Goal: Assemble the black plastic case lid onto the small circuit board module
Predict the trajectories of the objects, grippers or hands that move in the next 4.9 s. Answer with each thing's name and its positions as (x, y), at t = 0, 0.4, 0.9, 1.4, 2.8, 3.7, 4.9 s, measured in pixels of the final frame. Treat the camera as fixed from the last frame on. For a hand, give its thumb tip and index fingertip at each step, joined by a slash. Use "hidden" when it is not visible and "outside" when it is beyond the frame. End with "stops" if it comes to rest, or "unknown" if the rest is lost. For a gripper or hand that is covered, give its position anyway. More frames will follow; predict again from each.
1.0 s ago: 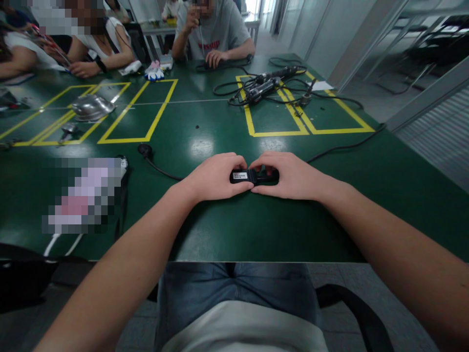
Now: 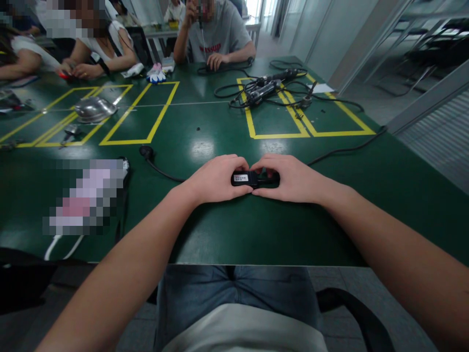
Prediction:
black plastic case lid with white label: (243, 178) (243, 178) (242, 178) (242, 178) (243, 177) (234, 161) (235, 161)
left hand: (247, 188)/(246, 177) (247, 189)/(246, 177) (251, 187)/(246, 178) (248, 190)/(247, 177) (244, 188)/(244, 176) (231, 165)/(239, 152) (226, 181)/(225, 182)
right hand: (252, 192)/(249, 178) (252, 193)/(248, 178) (251, 193)/(249, 178) (252, 193)/(249, 179) (252, 193)/(249, 178) (251, 189)/(249, 177) (252, 183)/(253, 181)

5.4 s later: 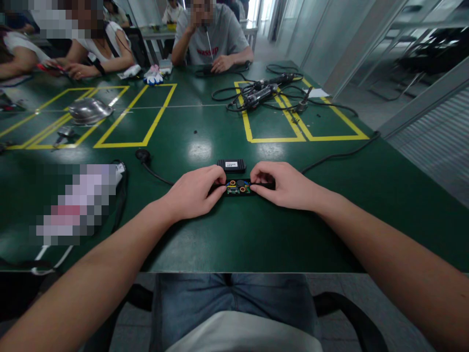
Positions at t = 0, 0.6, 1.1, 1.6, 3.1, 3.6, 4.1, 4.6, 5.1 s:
black plastic case lid with white label: (232, 165) (232, 165) (232, 165) (231, 165) (237, 184) stops
left hand: (223, 187)/(222, 187) (221, 186)/(220, 188) (219, 178)/(221, 180) (213, 169)/(217, 169) (227, 191)/(227, 181) (230, 188)/(229, 179) (231, 191)/(231, 180) stops
right hand: (250, 187)/(253, 186) (252, 185)/(254, 187) (252, 184)/(251, 184) (244, 184)/(242, 171) (261, 181)/(250, 183) (248, 192)/(241, 179) (249, 190)/(243, 180) stops

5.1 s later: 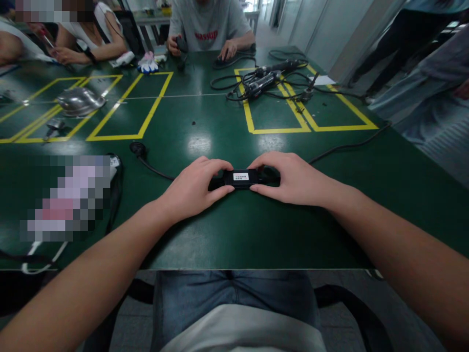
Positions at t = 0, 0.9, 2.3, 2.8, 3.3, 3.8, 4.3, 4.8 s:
black plastic case lid with white label: (241, 178) (241, 178) (241, 177) (241, 173) (231, 160) stops
left hand: (231, 188)/(232, 175) (231, 188)/(232, 174) (230, 188)/(232, 174) (231, 181)/(233, 171) (221, 165)/(222, 157) (223, 182)/(221, 183) (219, 178)/(221, 177) (216, 180)/(220, 180)
right hand: (250, 187)/(246, 175) (250, 187)/(245, 173) (250, 188)/(244, 174) (249, 180)/(243, 172) (257, 167)/(250, 165) (256, 181)/(259, 181) (262, 176)/(259, 176) (260, 181)/(260, 181)

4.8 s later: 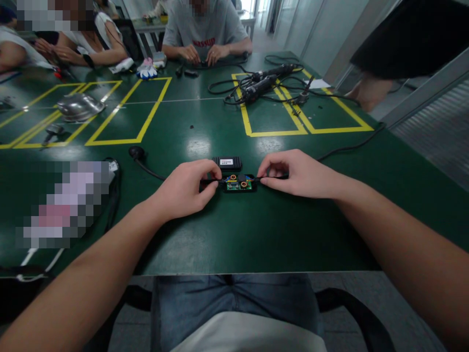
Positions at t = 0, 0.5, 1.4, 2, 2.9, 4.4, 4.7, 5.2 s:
black plastic case lid with white label: (227, 163) (227, 163) (226, 163) (234, 177) stops
left hand: (214, 184)/(218, 183) (217, 182)/(217, 187) (217, 169)/(224, 162) (224, 186)/(232, 173) (223, 189)/(231, 174) stops
right hand: (258, 184)/(259, 183) (258, 185)/(259, 187) (253, 185)/(254, 185) (252, 192)/(242, 173) (247, 190)/(243, 178) stops

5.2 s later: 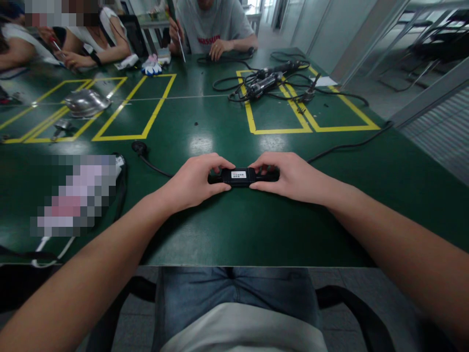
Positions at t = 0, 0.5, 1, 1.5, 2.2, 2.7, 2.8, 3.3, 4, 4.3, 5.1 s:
black plastic case lid with white label: (239, 176) (239, 175) (239, 175) (239, 175) (238, 175) (240, 176) (240, 176) (239, 174) (239, 174) (239, 173) (232, 158)
left hand: (227, 187)/(233, 172) (228, 187)/(233, 172) (214, 184)/(214, 182) (214, 181)/(215, 181) (214, 180)/(216, 181) (228, 185)/(234, 161) (227, 185)/(234, 163) (228, 184)/(233, 165) (229, 180)/(233, 166) (229, 180)/(234, 168) (222, 166)/(224, 156)
right hand: (248, 188)/(247, 175) (248, 187)/(246, 176) (262, 183)/(263, 181) (259, 180)/(259, 180) (259, 181)/(260, 180) (249, 188)/(246, 174) (249, 188)/(246, 175) (249, 187)/(246, 174) (248, 184)/(245, 174) (248, 184)/(245, 174) (253, 168)/(246, 156)

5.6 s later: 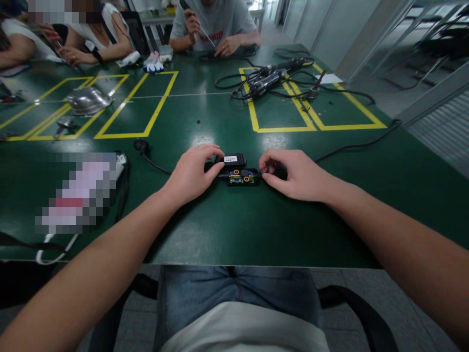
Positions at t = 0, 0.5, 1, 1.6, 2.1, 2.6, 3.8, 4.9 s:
black plastic case lid with white label: (231, 160) (231, 160) (231, 160) (231, 160) (231, 160) (231, 160) (241, 175) (240, 174)
left hand: (222, 164)/(223, 161) (222, 178)/(222, 178) (224, 178)/(224, 177) (223, 177)/(224, 176) (218, 177)/(224, 178) (220, 175)/(225, 178) (231, 182)/(241, 174) (230, 184)/(236, 167)
right hand: (262, 177)/(261, 175) (259, 179)/(260, 179) (258, 179)/(258, 177) (263, 176)/(259, 177) (260, 177)/(262, 180) (257, 177)/(262, 180) (256, 187)/(247, 172) (250, 186)/(246, 174)

